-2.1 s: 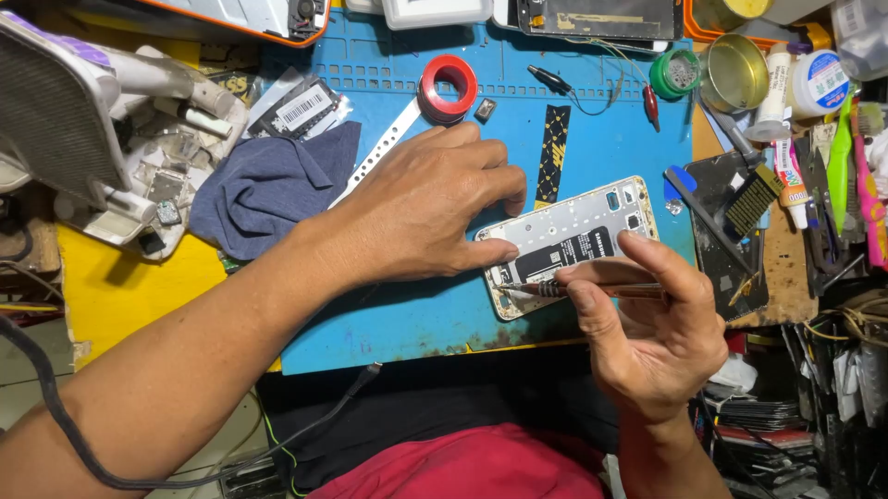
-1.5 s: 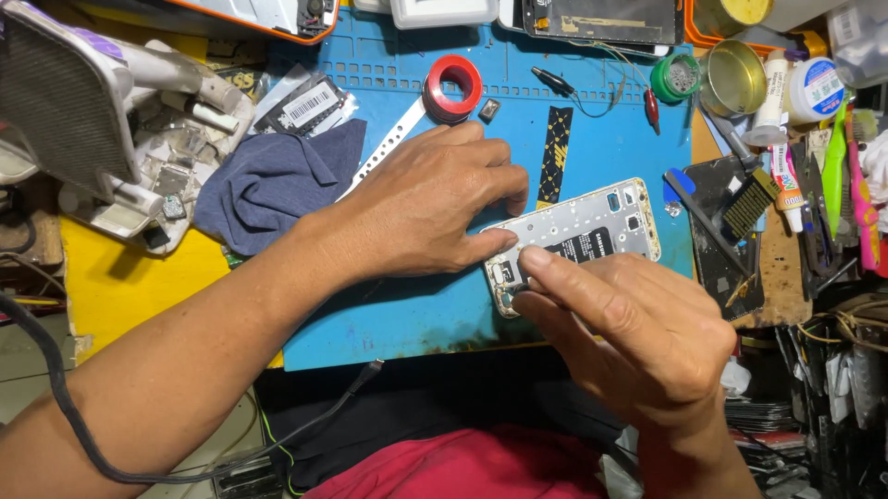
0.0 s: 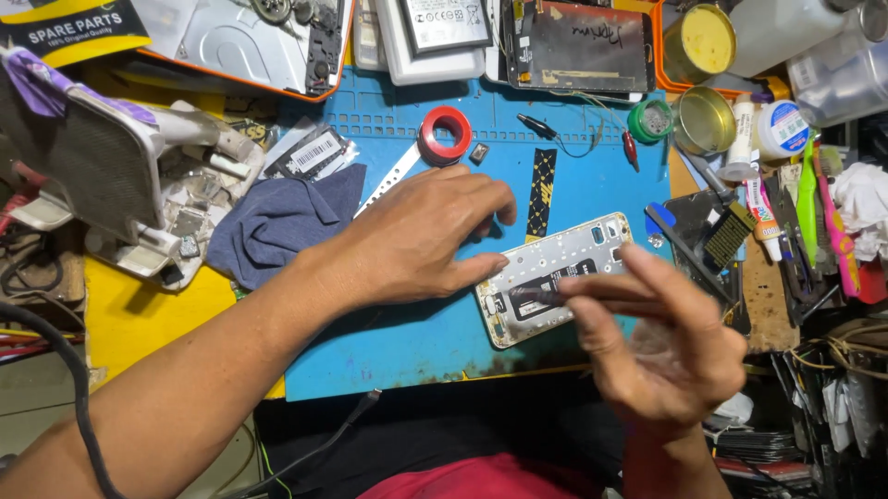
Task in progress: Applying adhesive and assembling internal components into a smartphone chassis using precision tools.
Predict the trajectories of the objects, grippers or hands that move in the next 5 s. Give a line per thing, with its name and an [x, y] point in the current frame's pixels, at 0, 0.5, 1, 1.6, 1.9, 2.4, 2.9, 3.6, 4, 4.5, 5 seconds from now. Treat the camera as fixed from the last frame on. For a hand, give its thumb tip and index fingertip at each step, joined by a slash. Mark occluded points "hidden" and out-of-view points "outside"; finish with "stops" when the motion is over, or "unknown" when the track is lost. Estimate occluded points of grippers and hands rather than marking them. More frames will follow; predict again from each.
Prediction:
copper-handled precision screwdriver: [572, 291] [580, 205] [580, 214] [586, 217] [587, 221] [583, 222] [596, 231] [542, 298] [524, 301] [527, 305] [540, 300]
left hand: [503, 264]/[501, 228] [478, 199]/[479, 191] [500, 219]/[493, 197] [503, 222]/[486, 208] [494, 212]/[485, 207] [492, 212]/[482, 211] [495, 218]/[490, 206] [493, 260]/[474, 236] [495, 259]/[476, 235] [487, 235]/[473, 233] [473, 162]/[469, 168]
right hand: [575, 296]/[633, 250] [590, 202]/[627, 164] [590, 210]/[632, 173] [605, 213]/[647, 176] [605, 216]/[649, 181] [598, 217]/[640, 183] [614, 227]/[664, 191] [532, 298]/[553, 256] [514, 297]/[522, 263] [510, 301]/[517, 252] [515, 309]/[538, 250]

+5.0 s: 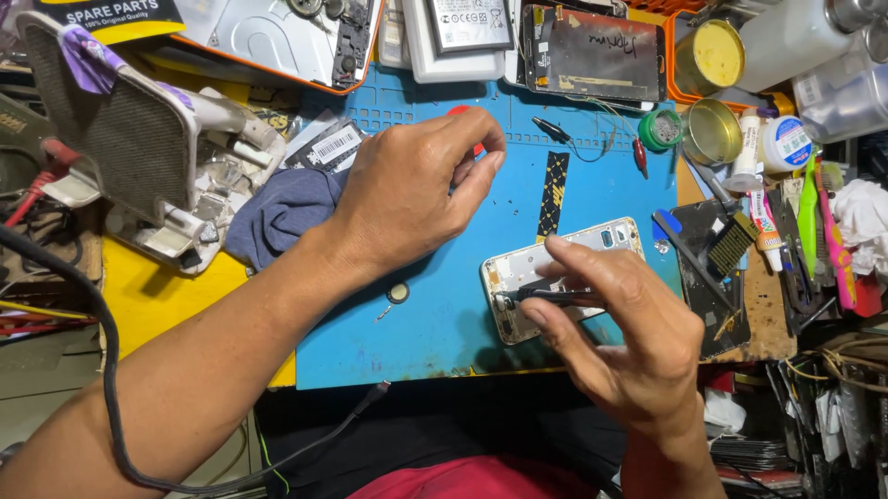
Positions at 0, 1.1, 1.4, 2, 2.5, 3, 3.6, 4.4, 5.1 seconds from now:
copper-handled precision screwdriver: [558, 295] [577, 221] [578, 221] [582, 229] [581, 234] [579, 266] [557, 268] [542, 263] [549, 256]
left hand: [493, 159]/[489, 164] [496, 239]/[493, 177] [488, 219]/[490, 187] [500, 219]/[490, 209] [502, 220]/[493, 217] [494, 237]/[482, 229] [498, 258]/[478, 238] [493, 257]/[479, 238] [490, 255]/[478, 237]
right hand: [531, 304]/[558, 246] [580, 216]/[612, 182] [589, 215]/[623, 183] [595, 220]/[631, 193] [593, 226]/[637, 199] [579, 257]/[623, 214] [547, 258]/[573, 216] [506, 262]/[530, 203] [509, 255]/[548, 180]

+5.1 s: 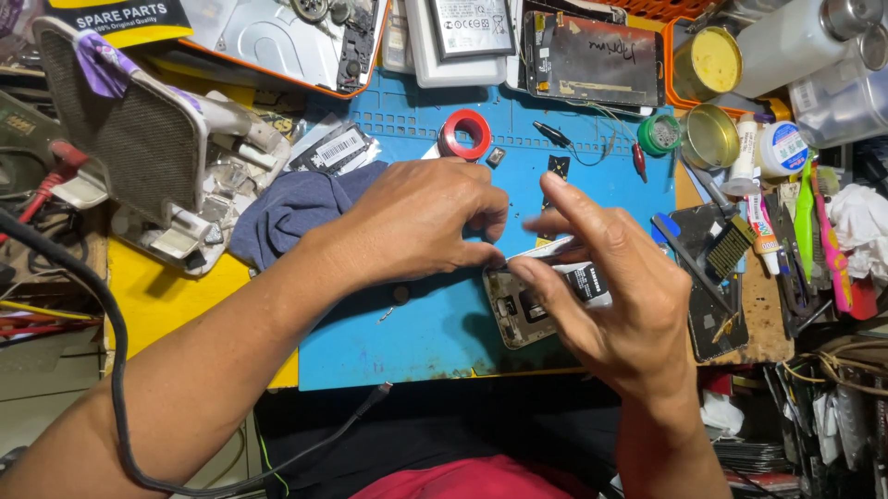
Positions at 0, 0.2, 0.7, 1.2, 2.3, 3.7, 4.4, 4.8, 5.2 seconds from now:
copper-handled precision screwdriver: [555, 259] [550, 266] [557, 266] [572, 269] [619, 218] [640, 224] [594, 226] [571, 176] [438, 8]
small square phone component: [495, 157] [495, 157] [495, 157] [495, 157] [495, 157] [540, 185] [528, 198] hidden hidden
left hand: [494, 259]/[482, 241] [495, 256]/[480, 241] [498, 256]/[481, 244] [502, 263]/[483, 241] [509, 233]/[516, 204] [541, 179]/[539, 181] [521, 191]/[525, 194] [500, 219]/[490, 216] [498, 211]/[489, 199]
right hand: [515, 258]/[554, 185] [521, 260]/[543, 207] [515, 268]/[545, 206] [549, 264]/[581, 210] [637, 206]/[677, 177] [571, 207]/[591, 162] [542, 206]/[536, 200] [524, 141]/[511, 143] [416, 28]/outside

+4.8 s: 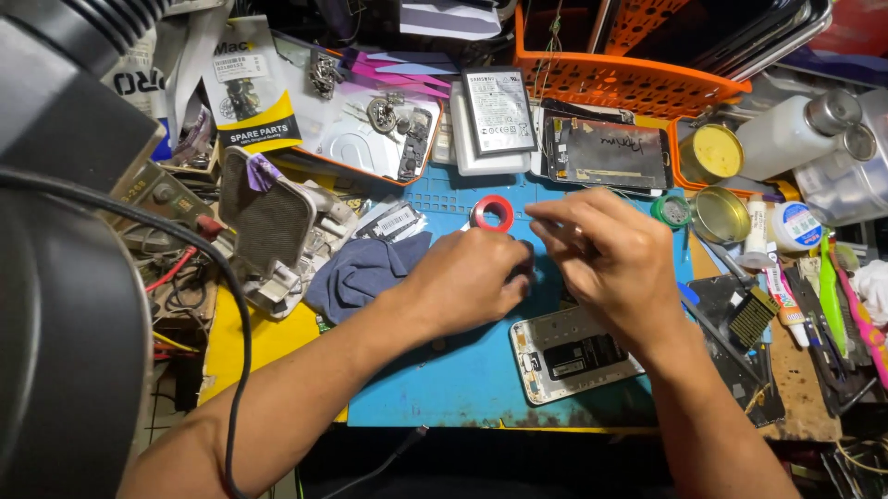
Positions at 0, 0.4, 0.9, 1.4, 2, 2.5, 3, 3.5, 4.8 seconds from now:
copper-handled precision screwdriver: [580, 244] [474, 121] [395, 116] [393, 116] [372, 99] [354, 50] [571, 141] [625, 235] [613, 241]
magnet covered in screws: [323, 73] [323, 73] [323, 73] [323, 73] [323, 73] [332, 66] [484, 162] [556, 249] [557, 250]
left hand: [524, 279]/[516, 276] [522, 272]/[515, 262] [525, 267]/[507, 263] [526, 264]/[513, 259] [521, 270]/[506, 267] [519, 274]/[498, 269] [502, 235]/[528, 232] [548, 245]/[552, 233] [543, 243]/[549, 246]
right hand: [541, 216]/[530, 218] [458, 134]/[443, 112] [392, 134]/[383, 103] [383, 131]/[389, 110] [357, 109]/[357, 81] [348, 80]/[327, 47] [502, 179]/[490, 138] [577, 250]/[569, 223] [576, 246]/[562, 233]

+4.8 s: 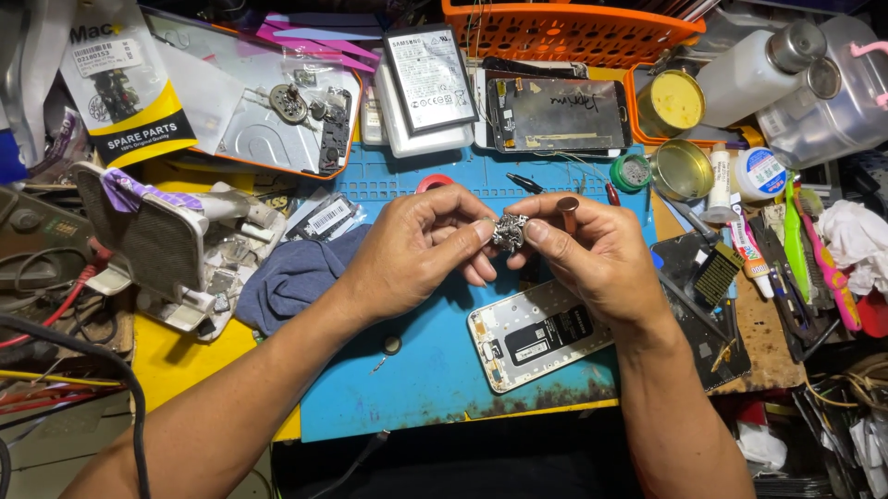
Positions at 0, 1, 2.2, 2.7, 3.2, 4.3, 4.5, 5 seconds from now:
copper-handled precision screwdriver: [569, 216] [551, 239] [575, 234] [570, 243] [576, 238] [254, 61] [282, 43] [192, 91]
magnet covered in screws: [509, 233] [498, 216] [502, 225] [498, 225] [504, 219] [213, 60] [189, 54] [189, 54]
yellow and white spare parts packet: [122, 83] [122, 83] [122, 83] [122, 83] [122, 83] [122, 83] [122, 83] [91, 45]
left hand: [491, 228]/[500, 230] [481, 225]/[486, 226] [482, 233]/[491, 205] [483, 232]/[492, 200] [481, 231]/[493, 196] [488, 265]/[473, 261] [498, 263]/[513, 231] [492, 274]/[482, 262]
right hand: [529, 226]/[515, 212] [506, 226]/[501, 220] [519, 230]/[522, 209] [512, 226]/[514, 220] [513, 235]/[525, 191] [246, 78]/[225, 35] [265, 44]/[240, 18] [174, 101]/[203, 81]

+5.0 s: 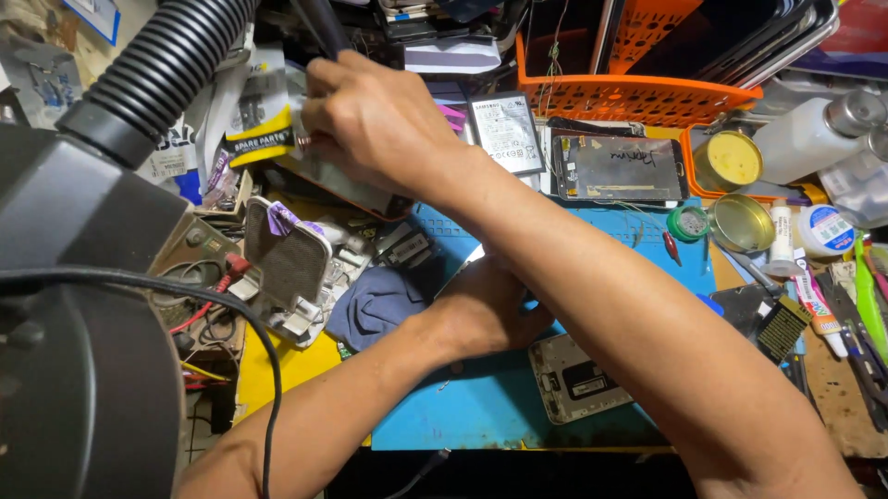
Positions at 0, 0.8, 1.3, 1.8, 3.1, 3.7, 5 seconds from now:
copper-handled precision screwdriver: [316, 140] [405, 174] [422, 158] [410, 138] [427, 107] [393, 103] [466, 99]
yellow and white spare parts packet: [261, 108] [225, 140] stops
small clear plastic bag: [396, 124] [396, 124] [396, 124] [392, 114] [400, 107] hidden [448, 110]
left hand: [549, 306]/[538, 295] [559, 298]/[573, 274] [560, 291]/[559, 280] stops
right hand: [303, 148]/[325, 132] [391, 217]/[404, 170] [417, 185]/[422, 141] [403, 143]/[408, 137] [403, 114]/[444, 130] [381, 109]/[384, 110] [457, 122]/[442, 122]

